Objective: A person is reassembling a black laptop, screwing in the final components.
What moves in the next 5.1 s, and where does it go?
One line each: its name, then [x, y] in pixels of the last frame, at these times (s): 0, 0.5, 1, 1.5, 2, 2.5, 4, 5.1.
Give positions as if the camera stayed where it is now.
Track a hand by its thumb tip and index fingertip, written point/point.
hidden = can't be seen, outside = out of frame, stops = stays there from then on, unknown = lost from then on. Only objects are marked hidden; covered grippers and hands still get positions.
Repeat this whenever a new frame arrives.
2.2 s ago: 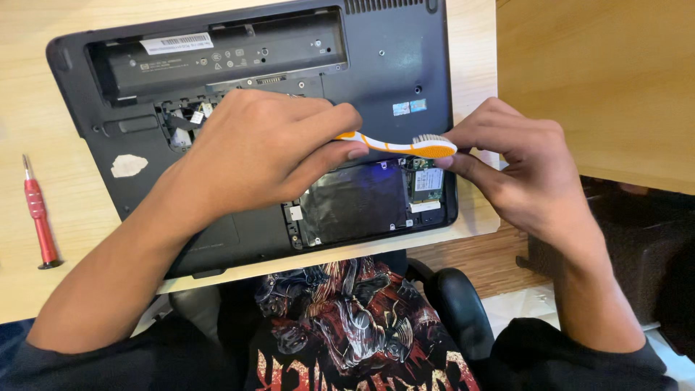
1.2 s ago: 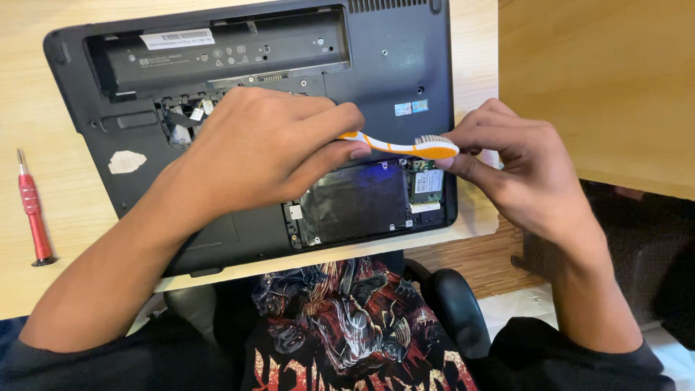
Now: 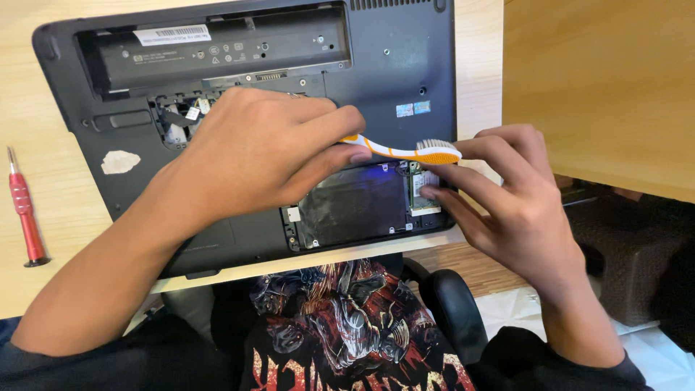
orange and white toothbrush: [354, 139] [356, 140] [356, 137] [352, 124] [390, 184] [368, 196] [383, 210] [381, 212]
left hand: [360, 147]/[338, 136] [362, 149]/[337, 135] [362, 146]/[339, 132] [356, 135]/[331, 125] [384, 180]/[390, 158] [403, 172]/[388, 176] [382, 179]/[414, 165] [379, 185]/[412, 169]
right hand: [425, 185]/[433, 160] [425, 187]/[441, 163] [424, 189]/[449, 169] [418, 223]/[432, 158] [424, 213]/[431, 159] [421, 220]/[433, 161] [436, 202]/[436, 160] [440, 198]/[441, 170]

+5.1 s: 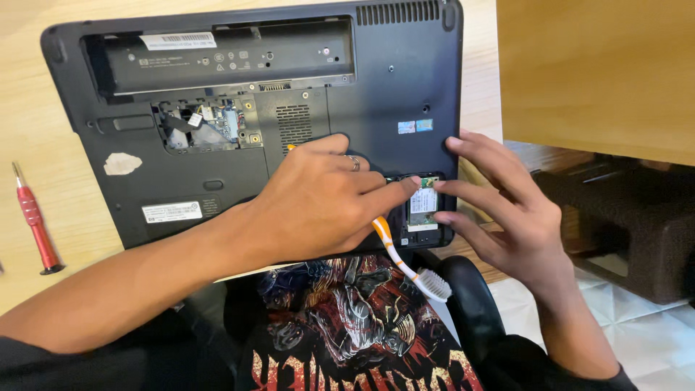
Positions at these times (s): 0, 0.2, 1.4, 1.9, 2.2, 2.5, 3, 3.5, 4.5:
orange and white toothbrush: [379, 223] [378, 226] [370, 223] [376, 215] [368, 149] [249, 177] [72, 177] [79, 173] [79, 173]
red precision screwdriver: [34, 219] [34, 219] [34, 219] [34, 219] [34, 219] [34, 219] [34, 219] [13, 201] [414, 206]
left hand: [378, 196]/[412, 183] [384, 194]/[412, 183] [360, 189]/[412, 179] [379, 205]/[401, 181] [349, 155]/[360, 139] [239, 187]/[217, 184] [60, 189]/[59, 196] [38, 211]/outside [374, 254]/[414, 238]
right hand: [439, 213]/[441, 186] [445, 211]/[436, 192] [433, 192]/[430, 196] [430, 196]/[429, 200] [418, 185]/[428, 194] [422, 193]/[434, 199] [431, 182]/[443, 191] [427, 182]/[440, 203] [428, 199]/[431, 200]

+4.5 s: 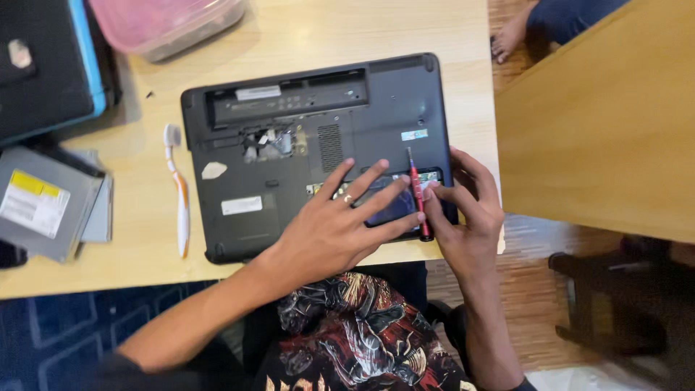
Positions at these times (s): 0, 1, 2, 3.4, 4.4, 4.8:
red precision screwdriver: [418, 194] [404, 211] [411, 133] [389, 180] [400, 186] [404, 179]
left hand: [391, 235]/[419, 215] [422, 205]/[412, 215] [414, 138]/[418, 135] [427, 163]/[428, 163] [431, 172]/[425, 172] [440, 161]/[433, 167]

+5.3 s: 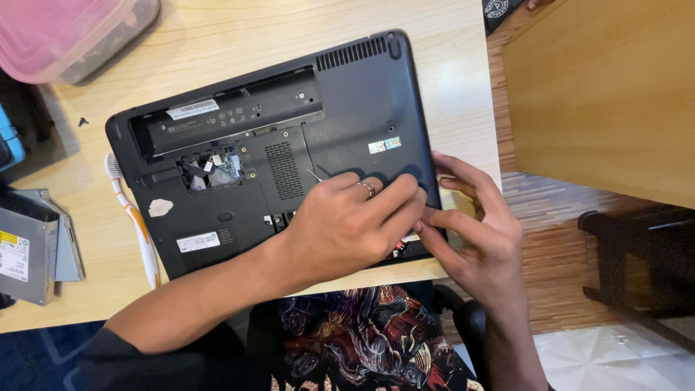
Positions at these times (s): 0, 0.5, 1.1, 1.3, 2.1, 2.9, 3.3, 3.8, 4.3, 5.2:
red precision screwdriver: [364, 214] [354, 220] [365, 216] [323, 203] hidden hidden hidden hidden hidden hidden
left hand: [414, 197]/[406, 200] [408, 207]/[407, 196] [373, 208]/[391, 191] [377, 231]/[392, 205] [382, 226]/[403, 219] [363, 213]/[401, 217] [386, 205]/[398, 220] [395, 194]/[398, 200] [406, 202]/[420, 208] [431, 201]/[428, 211]
right hand: [418, 217]/[420, 217] [416, 216]/[417, 214] [413, 215]/[416, 212] [414, 214]/[414, 209] [416, 218]/[416, 216] [417, 219]/[417, 215] [421, 219]/[427, 224] [418, 219]/[423, 220] [431, 224]/[436, 224] [425, 224]/[439, 229]

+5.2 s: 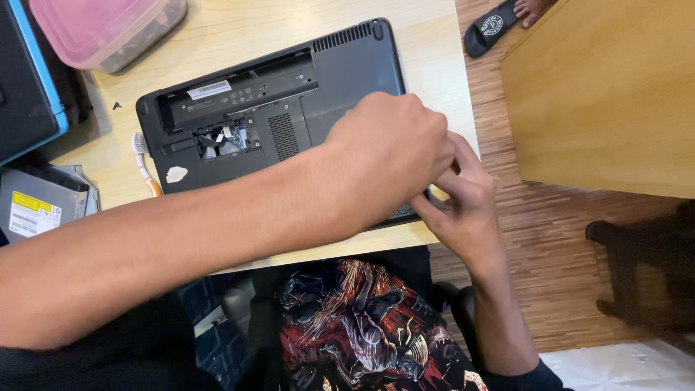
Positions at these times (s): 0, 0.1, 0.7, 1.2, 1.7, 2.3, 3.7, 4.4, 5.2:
left hand: [412, 158]/[411, 170] [407, 157]/[414, 168] [398, 150]/[405, 150] [376, 155]/[387, 154] [400, 156]/[413, 164] [426, 160]/[426, 173] [408, 167]/[422, 172] [416, 159]/[424, 168] [420, 156]/[418, 165]
right hand: [408, 182]/[420, 184] [410, 181]/[422, 183] [404, 179]/[411, 180] [399, 178]/[405, 175] [410, 180]/[416, 180] [417, 192]/[439, 203] [414, 187]/[431, 196] [425, 191]/[430, 193] [416, 181]/[432, 192]

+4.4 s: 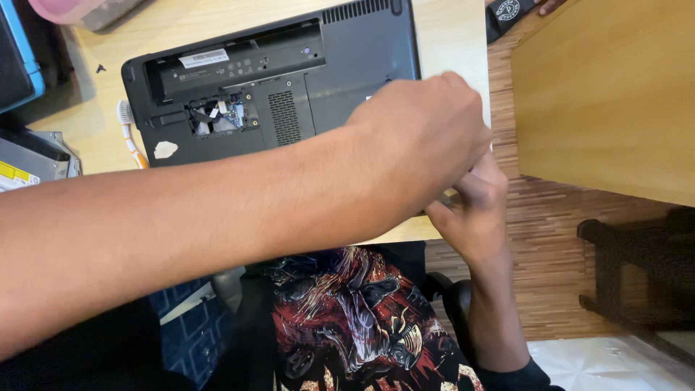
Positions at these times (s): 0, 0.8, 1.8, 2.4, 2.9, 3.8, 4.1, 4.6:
left hand: [426, 153]/[433, 162] [430, 150]/[426, 159] [398, 145]/[406, 151] [425, 153]/[407, 148] [398, 192]/[407, 197] [393, 192]/[400, 192] [405, 184]/[419, 183] [416, 192]/[400, 195]
right hand: [431, 187]/[436, 189] [423, 175]/[440, 189] [411, 173]/[418, 175] [406, 169]/[420, 175] [428, 182]/[417, 172] [411, 180]/[418, 181] [414, 183]/[420, 171] [418, 182]/[417, 159]

